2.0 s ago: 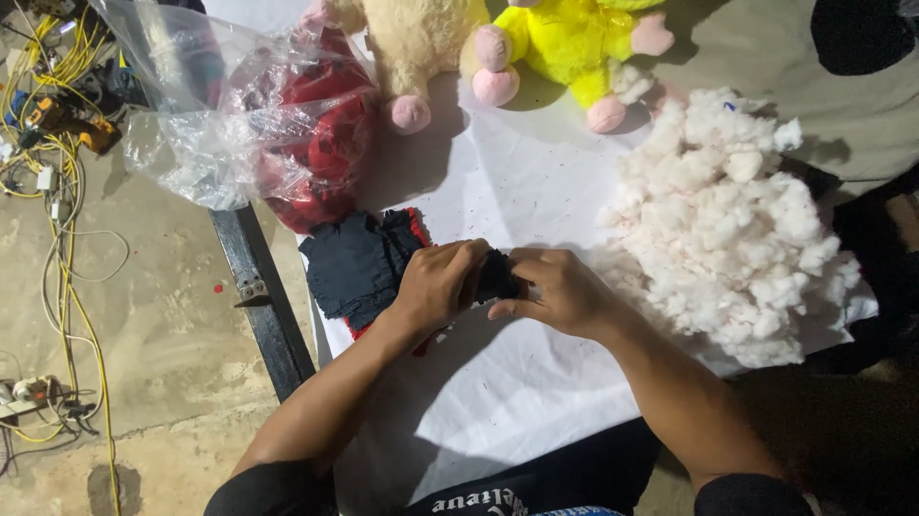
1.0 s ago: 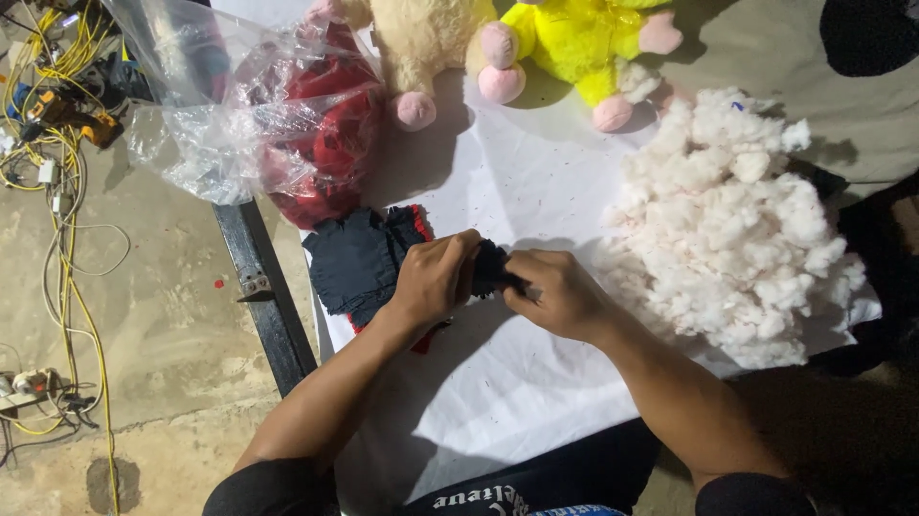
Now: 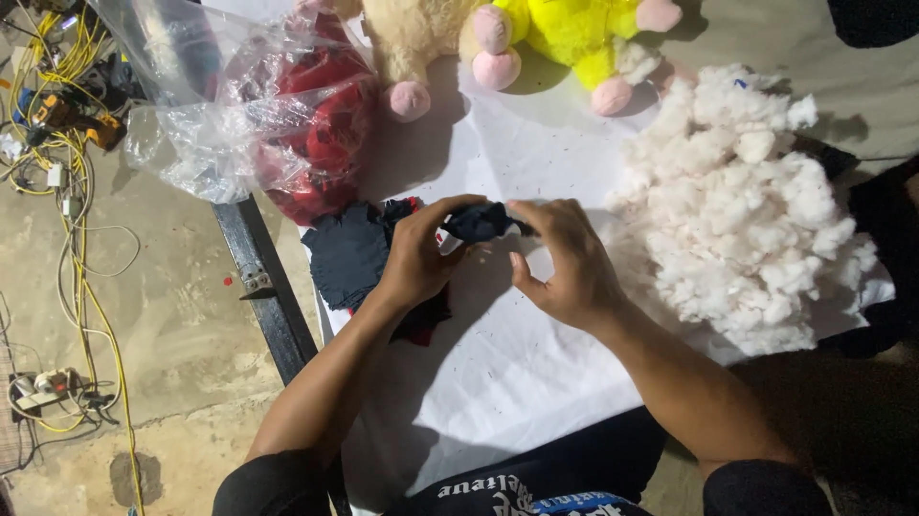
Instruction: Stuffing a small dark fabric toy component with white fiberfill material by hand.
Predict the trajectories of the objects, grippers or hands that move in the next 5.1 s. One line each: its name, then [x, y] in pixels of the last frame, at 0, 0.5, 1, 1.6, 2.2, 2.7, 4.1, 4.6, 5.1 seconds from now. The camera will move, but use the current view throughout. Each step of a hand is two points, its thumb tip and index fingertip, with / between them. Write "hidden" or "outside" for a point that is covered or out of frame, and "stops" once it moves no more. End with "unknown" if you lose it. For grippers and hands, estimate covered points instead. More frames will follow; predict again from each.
small dark fabric toy piece: [477, 222] [478, 220] [485, 228] [488, 236] [487, 239] [488, 248] [493, 259] [486, 259] [491, 275]
white fiberfill tuft: hidden hidden [567, 201] [520, 228] [512, 222] [511, 247] [498, 255] [493, 250] hidden
left hand: [479, 244]/[481, 196] [479, 240]/[481, 199] [484, 245]/[488, 204] [490, 251]/[498, 212] [502, 265]/[496, 209] [476, 230]/[485, 231] [473, 233]/[486, 236] [460, 233]/[478, 239] [483, 261]/[495, 263]
right hand: [514, 251]/[505, 205] [556, 241]/[558, 176] [573, 227]/[596, 184] [534, 239]/[543, 221] [505, 251]/[508, 227] [503, 251]/[505, 245] [487, 271]/[496, 262] [488, 271]/[497, 242] [504, 283]/[505, 295]

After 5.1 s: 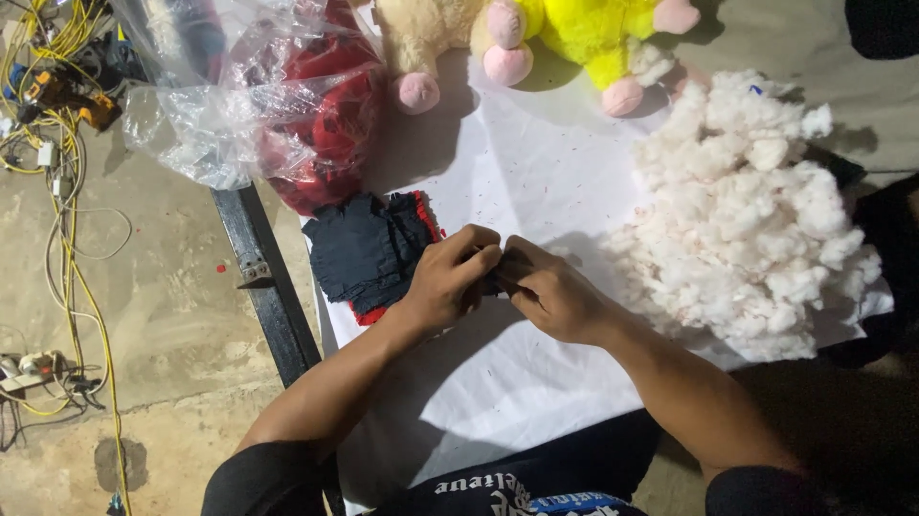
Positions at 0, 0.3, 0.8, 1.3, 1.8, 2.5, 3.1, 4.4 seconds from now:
small dark fabric toy piece: [497, 274] [493, 264] [496, 271] [507, 277] [504, 232] [498, 224] [499, 223] [505, 234]
left hand: [490, 259]/[502, 262] [467, 241]/[486, 243] [482, 247]/[500, 251] [498, 260]/[516, 261] [503, 249]/[492, 192] [501, 243]/[490, 169] [495, 238]/[495, 187] [495, 238]/[508, 196]
right hand: [509, 282]/[510, 294] [498, 276]/[499, 257] [509, 278]/[515, 290] [509, 283]/[526, 296] [515, 259]/[541, 268] [511, 250]/[514, 254] [520, 245]/[525, 247] [501, 258]/[535, 280]

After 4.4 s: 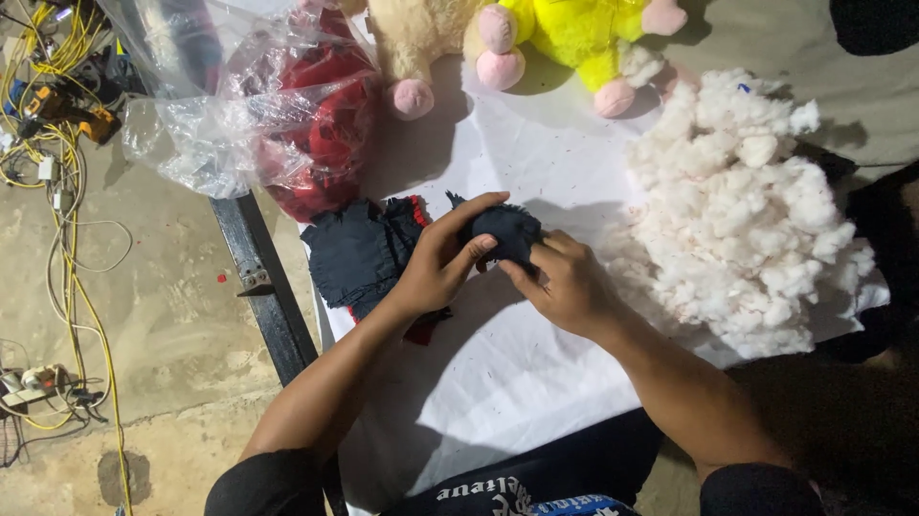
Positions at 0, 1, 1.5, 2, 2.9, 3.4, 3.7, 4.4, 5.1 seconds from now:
small dark fabric toy piece: [503, 234] [481, 209] [492, 217] [493, 224] [497, 226] [497, 224] [502, 232] [502, 232] [491, 217]
white fiberfill tuft: hidden [578, 224] [544, 219] [531, 234] hidden hidden hidden hidden hidden
left hand: [492, 237]/[504, 195] [472, 216]/[473, 177] [489, 228]/[488, 187] [498, 236]/[497, 191] [501, 237]/[501, 195] [498, 233]/[499, 193] [500, 237]/[503, 199] [501, 236]/[506, 199] [481, 221]/[484, 186]
right hand: [499, 258]/[533, 278] [566, 222]/[567, 210] [557, 223]/[557, 207] [520, 241]/[522, 225] [527, 231]/[528, 223] [505, 251]/[520, 234] [510, 257]/[529, 267] [509, 258]/[524, 260] [513, 264]/[534, 224]

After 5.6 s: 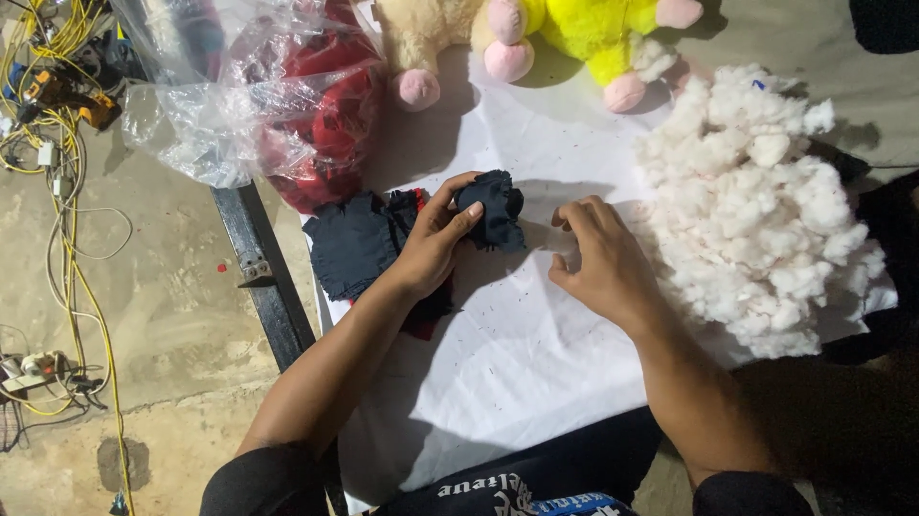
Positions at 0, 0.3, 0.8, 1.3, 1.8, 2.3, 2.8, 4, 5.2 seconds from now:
small dark fabric toy piece: [491, 209] [492, 210] [494, 214] [495, 215] [503, 223] stops
white fiberfill tuft: hidden hidden [576, 224] [564, 219] [544, 223] [537, 224] [542, 252] hidden hidden
left hand: [476, 204]/[482, 176] [477, 206]/[483, 179] [481, 209]/[487, 180] [483, 210]/[489, 179] [498, 224]/[502, 188] [502, 231]/[504, 193] [502, 231]/[506, 194] [502, 227]/[507, 195] [491, 220]/[496, 191]
right hand: [560, 260]/[560, 228] [549, 255]/[558, 224] [576, 234]/[559, 201] [560, 221]/[569, 210] [534, 228]/[547, 218] [538, 224]/[548, 215] [513, 254]/[522, 246] [515, 258]/[524, 256] [552, 226]/[537, 203]

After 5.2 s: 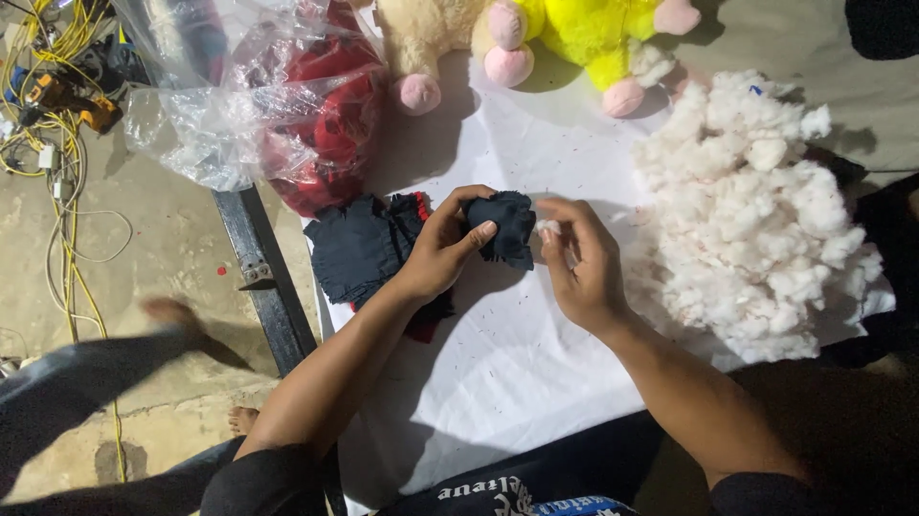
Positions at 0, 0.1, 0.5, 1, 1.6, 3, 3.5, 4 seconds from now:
right hand: [552, 229]/[536, 206] [547, 232]/[561, 213] [511, 256]/[523, 235] [521, 254]/[524, 257] [502, 269]/[518, 250] [521, 255]/[532, 270] [513, 251]/[529, 265] [509, 252]/[522, 248]

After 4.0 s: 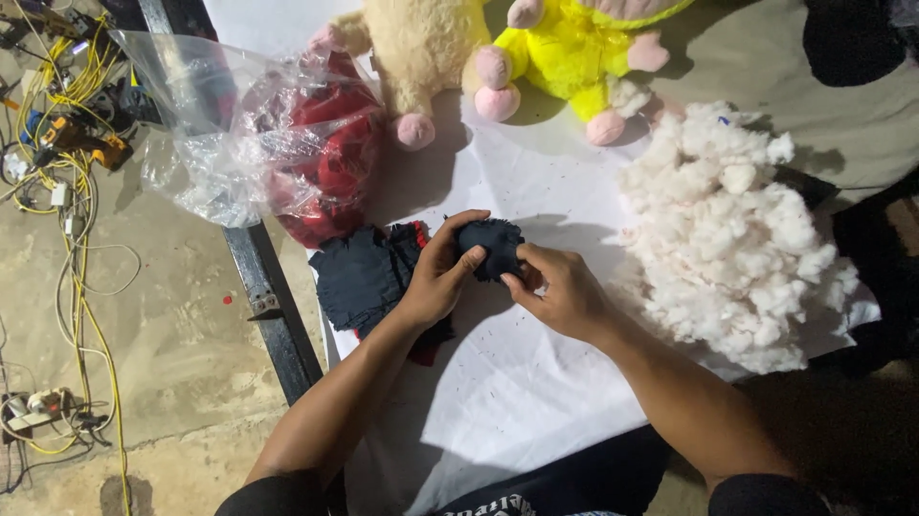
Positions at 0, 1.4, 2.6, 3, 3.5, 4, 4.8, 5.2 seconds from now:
white fiberfill tuft: hidden hidden hidden [583, 226] [540, 252] [528, 245] [514, 260] [516, 247]
right hand: [502, 278]/[515, 273] [510, 274]/[515, 285] [618, 246]/[686, 204] [573, 241]/[564, 260] [541, 259]/[543, 247] [531, 248]/[543, 235] [502, 263]/[506, 249] [523, 247]/[525, 238]

